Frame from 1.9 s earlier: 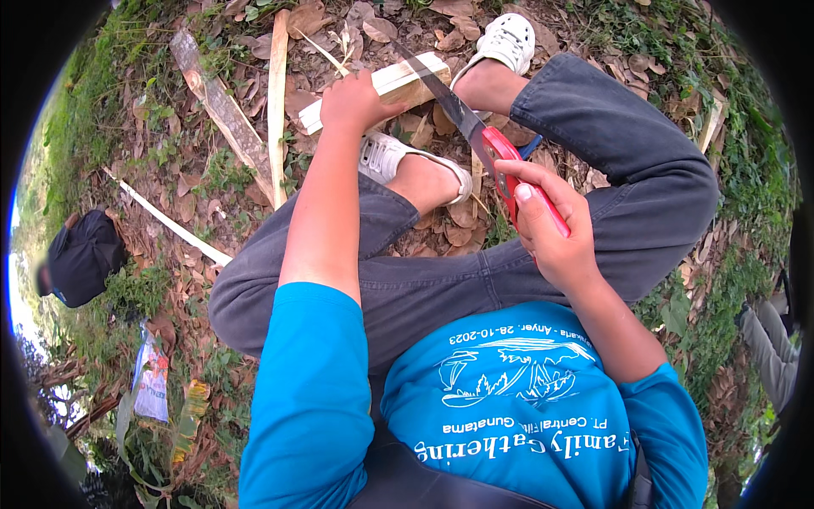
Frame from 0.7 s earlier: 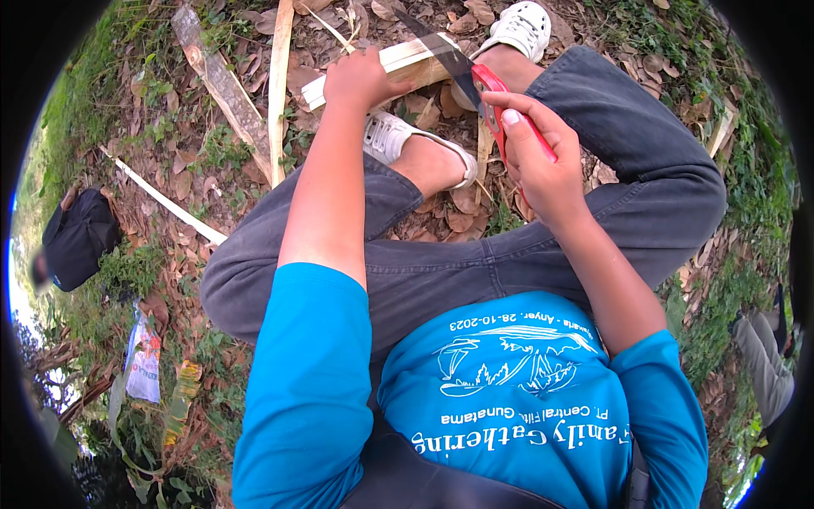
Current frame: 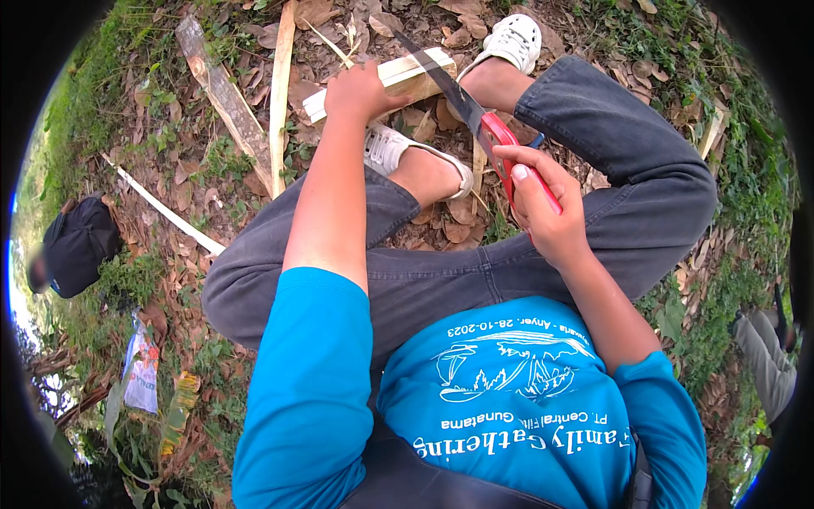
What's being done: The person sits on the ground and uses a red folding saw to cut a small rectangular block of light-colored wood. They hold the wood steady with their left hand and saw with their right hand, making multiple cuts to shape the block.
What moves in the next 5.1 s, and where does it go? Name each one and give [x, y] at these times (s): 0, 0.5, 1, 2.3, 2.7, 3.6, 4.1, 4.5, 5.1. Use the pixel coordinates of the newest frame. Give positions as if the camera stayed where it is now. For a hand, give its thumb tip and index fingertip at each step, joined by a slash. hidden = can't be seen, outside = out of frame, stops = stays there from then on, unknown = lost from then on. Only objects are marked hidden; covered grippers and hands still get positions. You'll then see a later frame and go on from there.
red-handled saw: [476, 118] [472, 101] [476, 116] [487, 115] [500, 136] [496, 135] [485, 126] [498, 115] [468, 118]
light-colored wood block: [380, 85] [379, 86] [379, 86] [377, 85] [379, 85] [378, 87] [379, 84] [401, 63] [381, 80]
left hand: [408, 100]/[368, 69] [408, 100]/[367, 69] [407, 100]/[366, 67] [408, 101]/[368, 70] [409, 100]/[370, 68] [409, 101]/[369, 70] [414, 98]/[376, 69] [400, 56]/[382, 47] [414, 92]/[368, 60]
right hand: [517, 169]/[496, 155] [511, 137]/[490, 125] [526, 178]/[503, 164] [534, 151]/[509, 135] [547, 178]/[523, 162] [544, 169]/[518, 152] [547, 163]/[524, 148] [569, 120]/[540, 99] [525, 156]/[503, 143]

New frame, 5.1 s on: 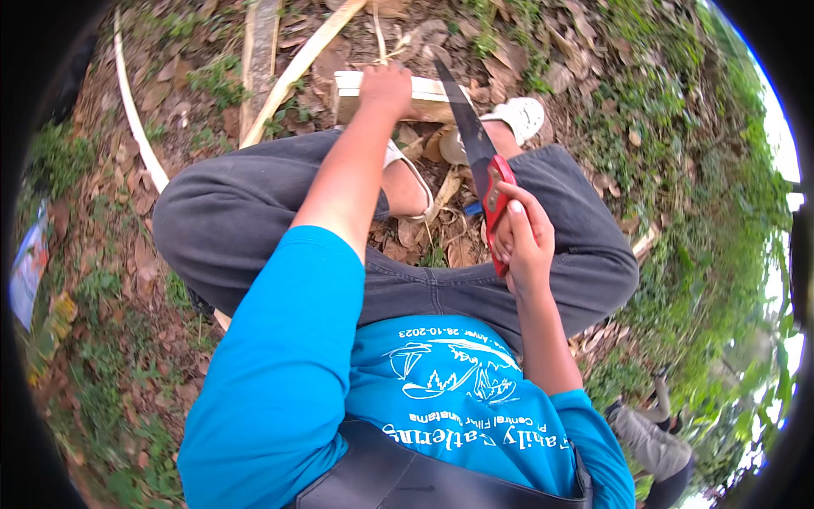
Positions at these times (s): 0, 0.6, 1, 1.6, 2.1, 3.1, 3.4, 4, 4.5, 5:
red-handled saw: [482, 158] [488, 176] [508, 161] [494, 155] [495, 154] [514, 195] [489, 125] [480, 110] [501, 158] [515, 196]
light-colored wood block: [401, 95] [402, 98] [405, 97] [410, 101] [408, 110] [408, 112] [408, 111] [408, 115] stops
left hand: [421, 120]/[401, 74] [418, 120]/[399, 76] [424, 121]/[407, 79] [428, 126]/[407, 85] [433, 131]/[401, 91] [433, 134]/[405, 92] stops
right hand: [512, 203]/[497, 188] [504, 230]/[492, 209] [522, 216]/[508, 194] [496, 202]/[487, 184] [507, 198]/[494, 182] [540, 247]/[521, 231] [508, 153]/[492, 140] [497, 136]/[483, 125] [532, 198]/[514, 183] [551, 248]/[533, 232]

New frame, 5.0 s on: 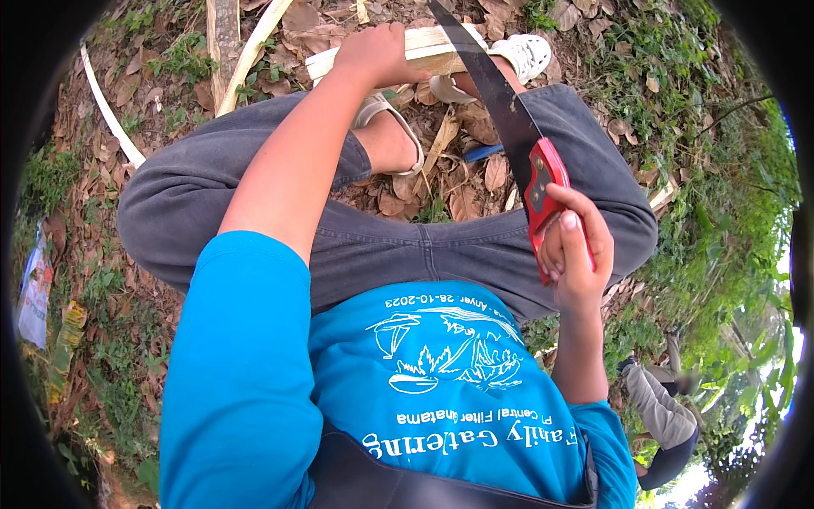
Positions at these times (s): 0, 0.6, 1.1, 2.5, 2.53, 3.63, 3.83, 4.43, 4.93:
red-handled saw: [521, 143] [516, 143] [498, 106] [503, 107] [500, 89] [498, 103] [493, 80] [467, 21] [476, 29]
right hand: [565, 208]/[543, 187] [552, 218]/[534, 195] [530, 168]/[514, 151] [536, 159]/[517, 142] [529, 131]/[509, 116] [503, 172]/[491, 148] [503, 136]/[491, 115] [482, 65]/[469, 49] [492, 76]/[480, 58]

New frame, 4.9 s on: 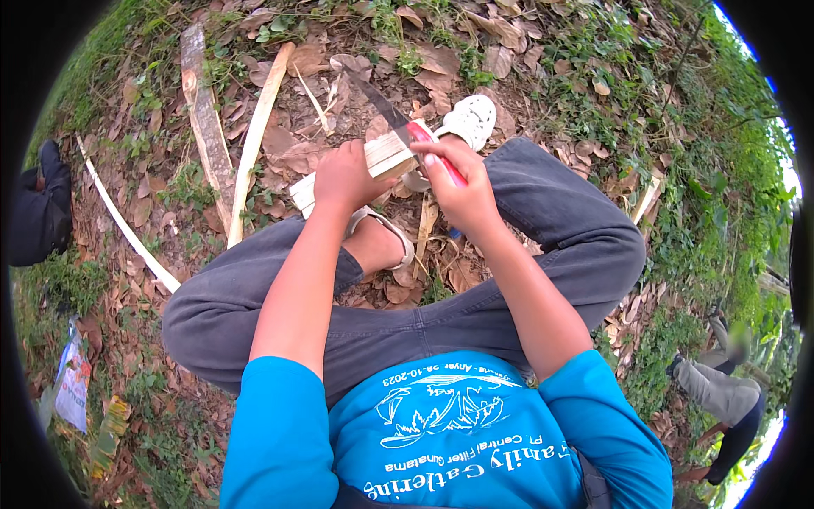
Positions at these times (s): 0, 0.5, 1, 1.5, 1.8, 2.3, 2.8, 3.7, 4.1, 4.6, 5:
red-handled saw: [406, 129] [404, 139] [426, 152] [450, 166] [475, 162] [478, 173] [495, 182] [445, 181] [434, 181] stops
light-colored wood block: [362, 169] [365, 168] [378, 169] [369, 171] [381, 166] [383, 171] [371, 164] [365, 160] [366, 158] [368, 166] [372, 168]
left hand: [392, 182]/[359, 152] [394, 186]/[363, 153] [398, 197]/[368, 149] [387, 196]/[370, 136] [392, 189]/[366, 136] [395, 190]/[377, 138] [380, 182]/[374, 143] [384, 173]/[367, 143] [386, 169]/[366, 141] [386, 172]/[371, 147] [383, 173]/[373, 146]
right hand: [432, 166]/[418, 153] [416, 186]/[407, 171] [452, 206]/[441, 189] [480, 216]/[462, 198] [508, 217]/[488, 195] [516, 228]/[495, 209] [536, 249]/[518, 228] [471, 238]/[457, 226] [458, 239]/[444, 228] [456, 242]/[441, 230] [457, 234]/[441, 222]

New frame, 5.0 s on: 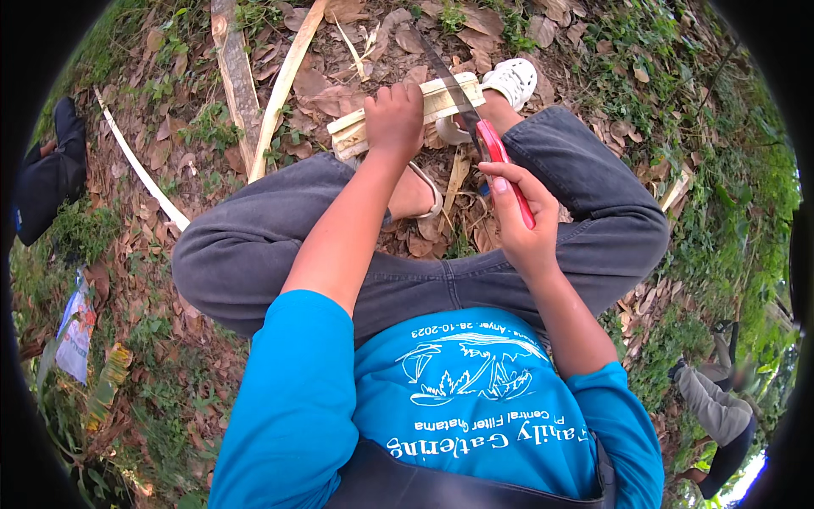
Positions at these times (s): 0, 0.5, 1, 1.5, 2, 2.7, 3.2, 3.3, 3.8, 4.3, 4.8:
red-handled saw: [476, 126] [496, 162] [501, 160] [500, 154] [491, 116] [492, 128] [518, 172] [516, 173] [468, 99] [500, 148] [509, 157]
left hand: [417, 123]/[409, 93] [413, 124]/[412, 95] [423, 119]/[406, 91] [431, 121]/[406, 91] stops
right hand: [496, 181]/[481, 167] [524, 228]/[508, 212] [526, 229]/[510, 211] [525, 223]/[512, 201] [530, 170]/[513, 155] [529, 174]/[511, 160] [553, 242]/[536, 223] [550, 238]/[534, 221] [494, 125]/[477, 116] [533, 203]/[517, 187] [545, 216]/[528, 200]

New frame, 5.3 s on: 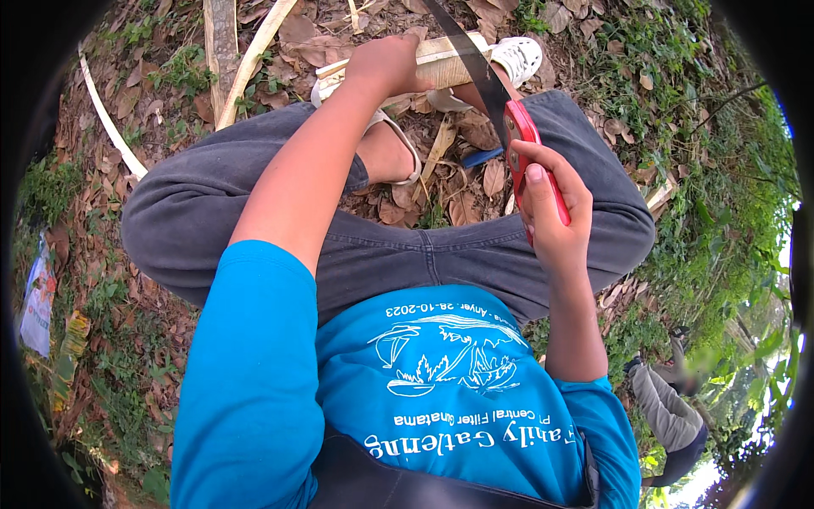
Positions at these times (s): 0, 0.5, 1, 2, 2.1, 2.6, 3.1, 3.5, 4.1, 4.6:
red-handled saw: [500, 106] [498, 105] [505, 112] [499, 110] [477, 61] [517, 143] [498, 19] [493, 55] [488, 87] [488, 75]
left hand: [429, 84]/[412, 40] [428, 82]/[411, 40] [428, 82]/[412, 40] [427, 85]/[410, 47] [430, 86]/[414, 45] [427, 87]/[407, 49] [422, 83]/[396, 46] stops
right hand: [531, 166]/[513, 148] [530, 164]/[512, 146] [543, 173]/[523, 154] [534, 163]/[514, 147] [508, 99]/[491, 87] [552, 205]/[534, 186] [513, 69]/[517, 40] [507, 115]/[509, 85] [513, 144]/[524, 111] [517, 133]/[527, 103]

